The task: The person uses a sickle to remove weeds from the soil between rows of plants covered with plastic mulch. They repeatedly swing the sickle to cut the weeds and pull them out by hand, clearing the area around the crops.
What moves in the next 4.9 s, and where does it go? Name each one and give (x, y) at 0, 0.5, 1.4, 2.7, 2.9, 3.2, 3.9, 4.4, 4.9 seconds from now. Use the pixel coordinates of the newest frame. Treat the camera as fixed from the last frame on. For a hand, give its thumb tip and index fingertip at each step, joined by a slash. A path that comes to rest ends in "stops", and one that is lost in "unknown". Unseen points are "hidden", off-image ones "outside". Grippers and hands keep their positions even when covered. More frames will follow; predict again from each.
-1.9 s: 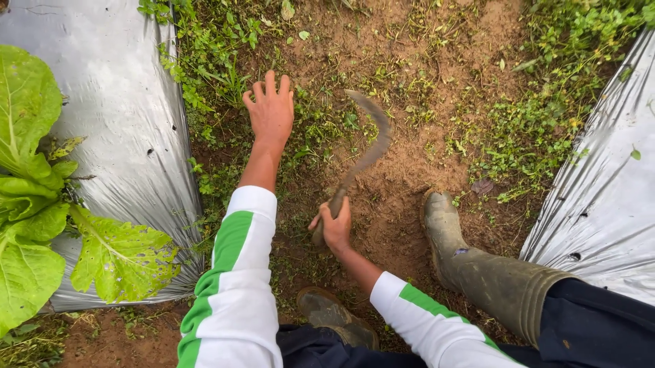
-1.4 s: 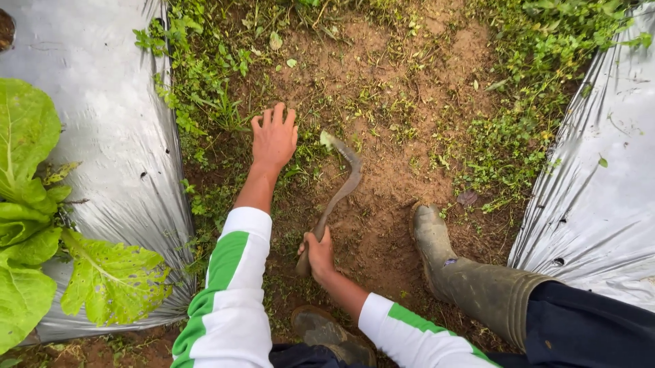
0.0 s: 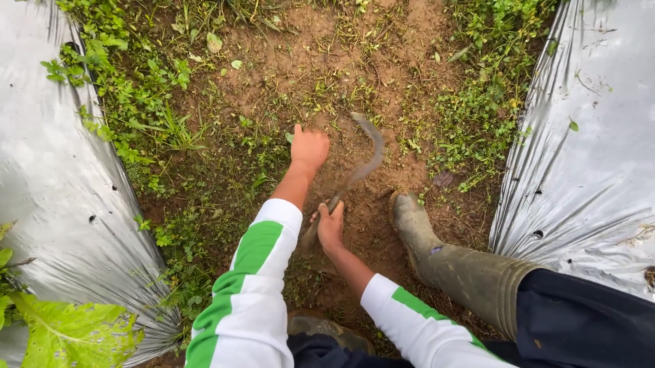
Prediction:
curved sickle with wooden handle: (356, 177) (344, 177) (310, 201) (295, 184) (307, 137) (268, 191) (266, 204) (257, 211) (314, 163)
left hand: (320, 144)/(317, 147) (313, 150)/(311, 153) (269, 144)/(263, 136) (229, 153)/(221, 137) (219, 156)/(210, 141) (215, 155)/(207, 141) (202, 159)/(195, 145) (209, 155)/(206, 149) (212, 155)/(206, 151)
right hand: (324, 204)/(325, 201) (312, 211)/(320, 205) (288, 231)/(286, 231) (280, 212)/(280, 216) (284, 169)/(283, 171) (268, 231)/(281, 220) (271, 245)/(276, 242) (267, 259)/(272, 254) (286, 207)/(302, 201)

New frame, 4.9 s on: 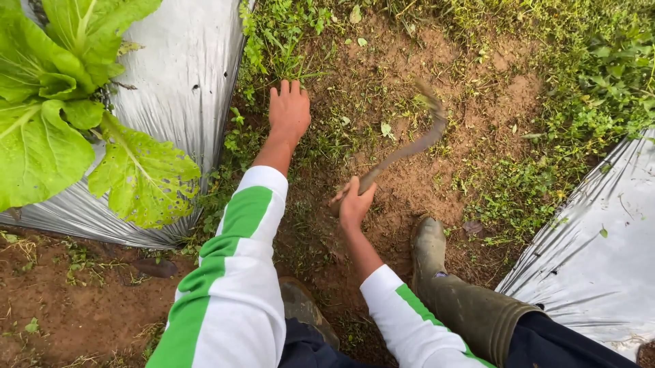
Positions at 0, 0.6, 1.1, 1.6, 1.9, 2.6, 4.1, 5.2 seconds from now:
curved sickle with wooden handle: (397, 155) (356, 163) (330, 193) (384, 186) (334, 188) (345, 189) (340, 181) (351, 189)
left hand: (304, 104)/(300, 97) (304, 107)/(297, 98) (306, 106)/(301, 98) (306, 106)/(301, 98) (305, 105)/(299, 97) (330, 118)/(323, 106) (334, 121)/(327, 120) (324, 120)/(317, 115)
right hand: (353, 180)/(363, 183) (335, 195)/(335, 197) (306, 223)/(307, 220) (337, 200)/(338, 200) (311, 219)/(313, 218) (318, 220)/(333, 213) (312, 218)/(310, 218) (325, 211)/(315, 220)

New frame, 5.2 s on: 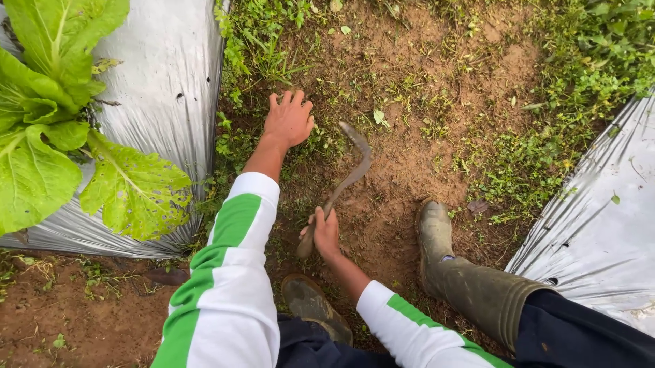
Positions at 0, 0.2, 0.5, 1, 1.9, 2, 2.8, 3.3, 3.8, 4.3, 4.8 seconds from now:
curved sickle with wooden handle: (345, 184) (389, 181) (329, 198) (392, 181) (346, 174) (354, 168) (376, 164) (322, 185) (364, 135) (347, 168) (352, 156)
left hand: (313, 118)/(305, 114) (317, 121)/(309, 118) (314, 118)/(306, 115) (303, 113)/(293, 113) (297, 103)/(283, 99) (297, 103)/(283, 100) (290, 103)/(275, 103) (293, 100)/(273, 95) (315, 83)/(297, 78) (304, 95)/(291, 90) (284, 143)/(283, 131)
right hand: (321, 209)/(313, 219) (351, 192)/(342, 198) (307, 224)/(303, 224) (353, 187)/(347, 191) (325, 205)/(324, 212) (332, 194)/(330, 202) (342, 182)/(338, 188) (314, 206)/(313, 212) (381, 150)/(388, 154) (351, 184)/(353, 182) (365, 190)/(369, 182)

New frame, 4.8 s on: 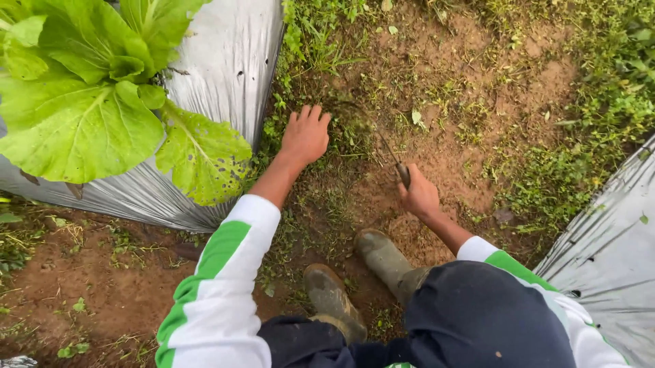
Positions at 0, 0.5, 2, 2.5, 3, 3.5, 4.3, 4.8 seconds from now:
curved sickle with wooden handle: (389, 150) (383, 145) (378, 140) (372, 159) (369, 166) (391, 145) (358, 150) (414, 100)
left hand: (325, 131)/(325, 118) (310, 156)/(311, 147) (308, 151)/(309, 145) stops
right hand: (399, 184)/(403, 177) (381, 162)/(382, 158) (377, 180)/(379, 177) (377, 194)/(377, 193) (376, 194)/(375, 189) (377, 184)/(379, 179) (373, 186)/(373, 177) (391, 148)/(393, 145)

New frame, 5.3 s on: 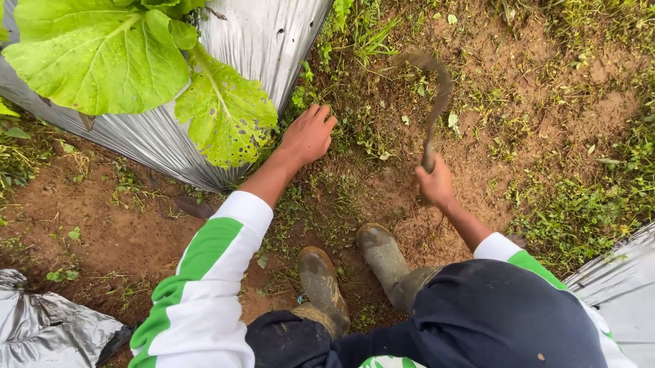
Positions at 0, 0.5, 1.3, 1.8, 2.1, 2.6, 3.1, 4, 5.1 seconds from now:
curved sickle with wooden handle: (433, 121) (406, 143) (463, 118) (441, 124) (401, 175) (435, 127) (375, 166) (412, 113) (443, 96)
right hand: (418, 170)/(419, 163) (410, 190)/(409, 182) (422, 171)/(424, 159) (419, 176)/(419, 168) (407, 211)/(406, 203) (419, 177)/(423, 166) (390, 188)/(399, 201) (426, 140)/(434, 150) (460, 118)/(462, 135)

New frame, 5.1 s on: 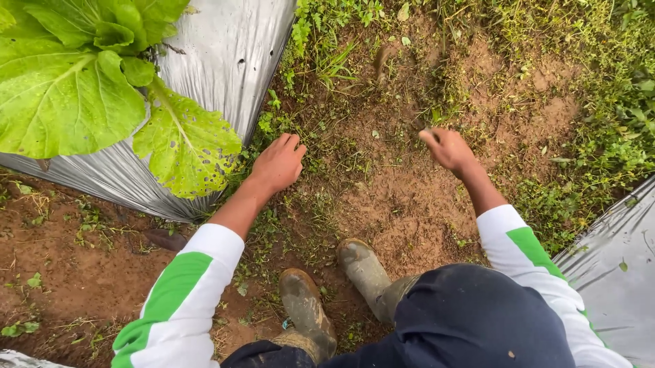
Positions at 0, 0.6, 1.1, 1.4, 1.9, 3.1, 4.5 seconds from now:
curved sickle with wooden handle: (404, 110) (455, 83) (482, 64) (507, 107) (554, 18) (342, 185) (387, 133)
left hand: (297, 160)/(298, 154) (293, 162)/(294, 156) (292, 165)/(293, 160) (292, 166)/(294, 160) (295, 167)/(297, 162) (289, 211)/(296, 204) (290, 209)/(296, 201)
right hand: (421, 130)/(426, 145) (464, 112)/(467, 133) (503, 87)/(511, 109) (535, 108)/(551, 117) (550, 53)/(548, 64) (360, 219)/(361, 211) (384, 176)/(383, 171)

